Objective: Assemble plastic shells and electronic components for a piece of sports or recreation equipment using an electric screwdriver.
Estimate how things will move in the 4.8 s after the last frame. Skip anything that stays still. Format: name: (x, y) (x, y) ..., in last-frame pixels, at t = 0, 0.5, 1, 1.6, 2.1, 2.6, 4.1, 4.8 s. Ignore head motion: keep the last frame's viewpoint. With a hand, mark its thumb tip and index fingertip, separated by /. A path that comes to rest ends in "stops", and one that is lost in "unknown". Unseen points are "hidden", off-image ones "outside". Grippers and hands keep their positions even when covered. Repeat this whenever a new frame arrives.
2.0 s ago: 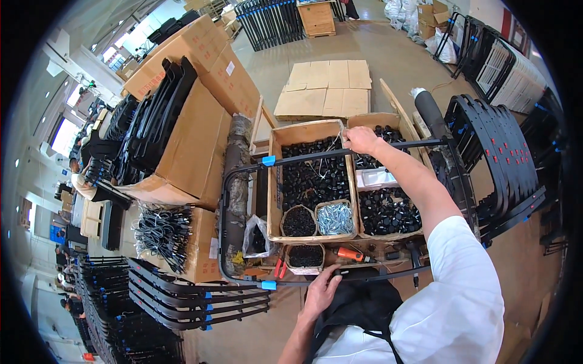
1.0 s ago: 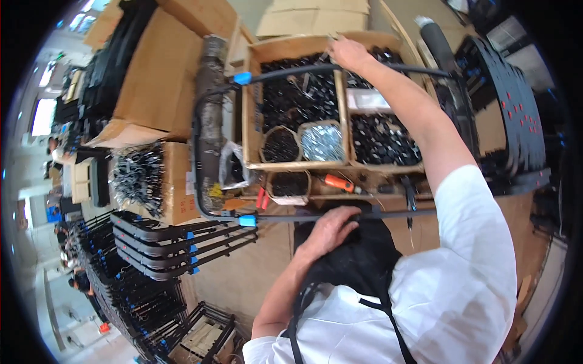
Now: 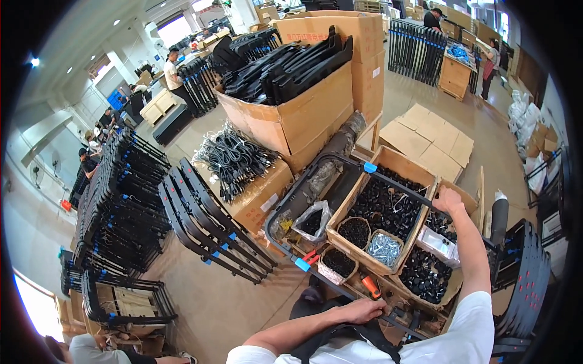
left hand: (380, 314)/(384, 311) (383, 318)/(386, 311) (388, 319)/(389, 318) (384, 317)/(391, 315) (382, 320)/(391, 307) (387, 313)/(393, 314) (382, 315)/(400, 298) (320, 227)/(317, 225)
right hand: (435, 195)/(442, 198) (435, 195)/(445, 197) (435, 194)/(445, 198) (440, 207)/(444, 201) (442, 207)/(444, 205) (439, 205)/(442, 202) (433, 200)/(438, 195) (377, 307)/(378, 304)

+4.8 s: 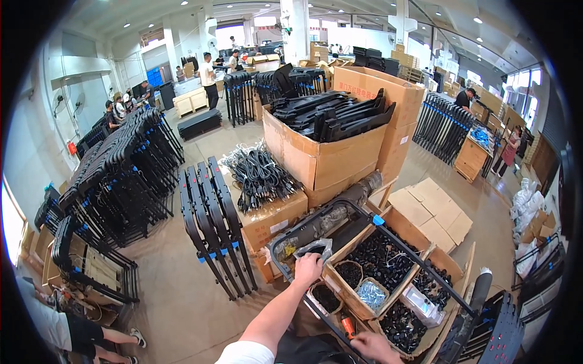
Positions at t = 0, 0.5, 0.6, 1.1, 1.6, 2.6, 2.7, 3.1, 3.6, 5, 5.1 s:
black tubular frame with blue tape: (373, 284) (371, 284) (372, 285) (366, 279) (363, 280) (364, 280) (362, 278) (364, 281) (365, 280) (369, 286) (369, 287)
left hand: (319, 262)/(316, 259) (289, 233)/(281, 224) (296, 235)/(287, 230) (301, 241)/(294, 233) (302, 240)/(295, 234) (302, 242)/(296, 234) (300, 243)/(294, 235) (301, 243)/(295, 234) (301, 241)/(295, 234) (276, 169)/(273, 171) (267, 163)/(259, 167)
right hand: (354, 344)/(355, 342) (355, 344)/(368, 356) (359, 342)/(370, 355) (366, 347)/(371, 356) (371, 361)/(378, 363) (373, 362)/outside (373, 357)/(375, 361) (371, 363)/outside (374, 363)/outside (369, 352)/(374, 356) (369, 353)/(373, 357)

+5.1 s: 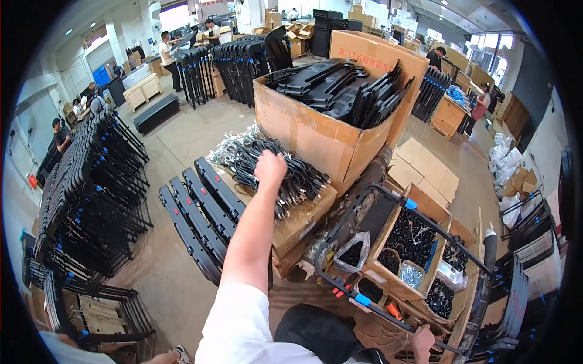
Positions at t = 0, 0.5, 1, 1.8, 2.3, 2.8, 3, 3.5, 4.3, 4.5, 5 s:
black power cord with wire leads: hidden (282, 160) (297, 160) (231, 94) (356, 255) (377, 299) (371, 293) (382, 291) (429, 290) (426, 305) (405, 331)
left hand: (281, 154)/(269, 159) (281, 153)/(274, 157) (301, 151)/(293, 146) (255, 98)/(253, 98) (369, 263)/(369, 260) (369, 312)/(367, 320) (364, 307)/(360, 315) (370, 312)/(367, 321) (355, 291)/(361, 282) (393, 285)/(410, 262) (390, 300)/(382, 302)
right hand: (420, 329)/(424, 330) (422, 327)/(424, 331) (421, 328)/(423, 330) (419, 327)/(425, 327) (420, 324)/(424, 327) (397, 281)/(387, 283) (396, 274)/(387, 278) (424, 251)/(419, 253) (435, 288)/(426, 299) (431, 312)/(419, 324) (414, 343)/(404, 354)

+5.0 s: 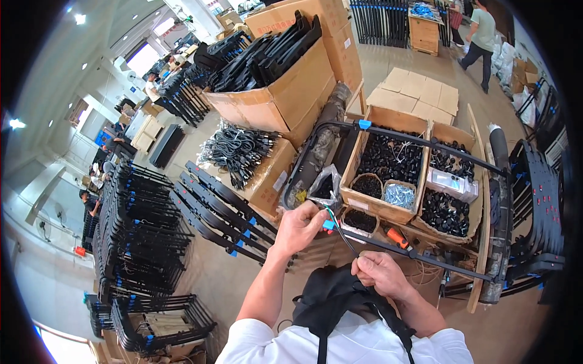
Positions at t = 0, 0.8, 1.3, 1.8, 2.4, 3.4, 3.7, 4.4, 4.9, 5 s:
black power cord with wire leads: (351, 246) (326, 257) (313, 251) (309, 251) (309, 247) (305, 249) (303, 241) (314, 213) (308, 204) (307, 203)
left hand: (323, 214)/(320, 219) (317, 222)/(328, 224) (301, 229)/(305, 233) (303, 227)/(305, 233) (303, 225)/(307, 231) (300, 254)/(304, 261) (299, 253)/(301, 260) (296, 231)/(301, 235) (302, 226)/(308, 230) (302, 227)/(308, 231)
right hand: (362, 259)/(356, 274) (336, 267)/(340, 280) (321, 258)/(322, 270) (314, 259)/(313, 269) (313, 256)/(310, 265) (300, 236)/(304, 240) (311, 212)/(326, 222) (343, 176)/(337, 181) (308, 190)/(310, 197) (305, 191)/(308, 197)

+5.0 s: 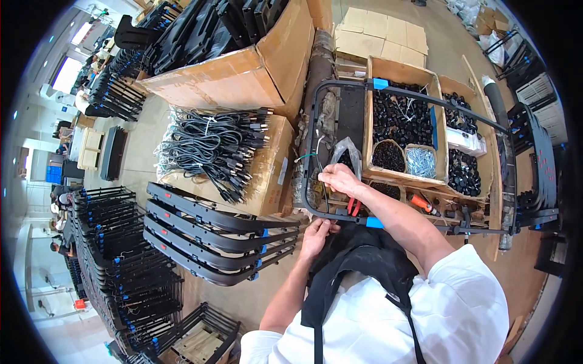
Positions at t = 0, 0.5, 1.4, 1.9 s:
right hand: (320, 177)/(325, 183) (346, 159)/(343, 158) (344, 170)/(346, 168) (338, 185)/(340, 188)

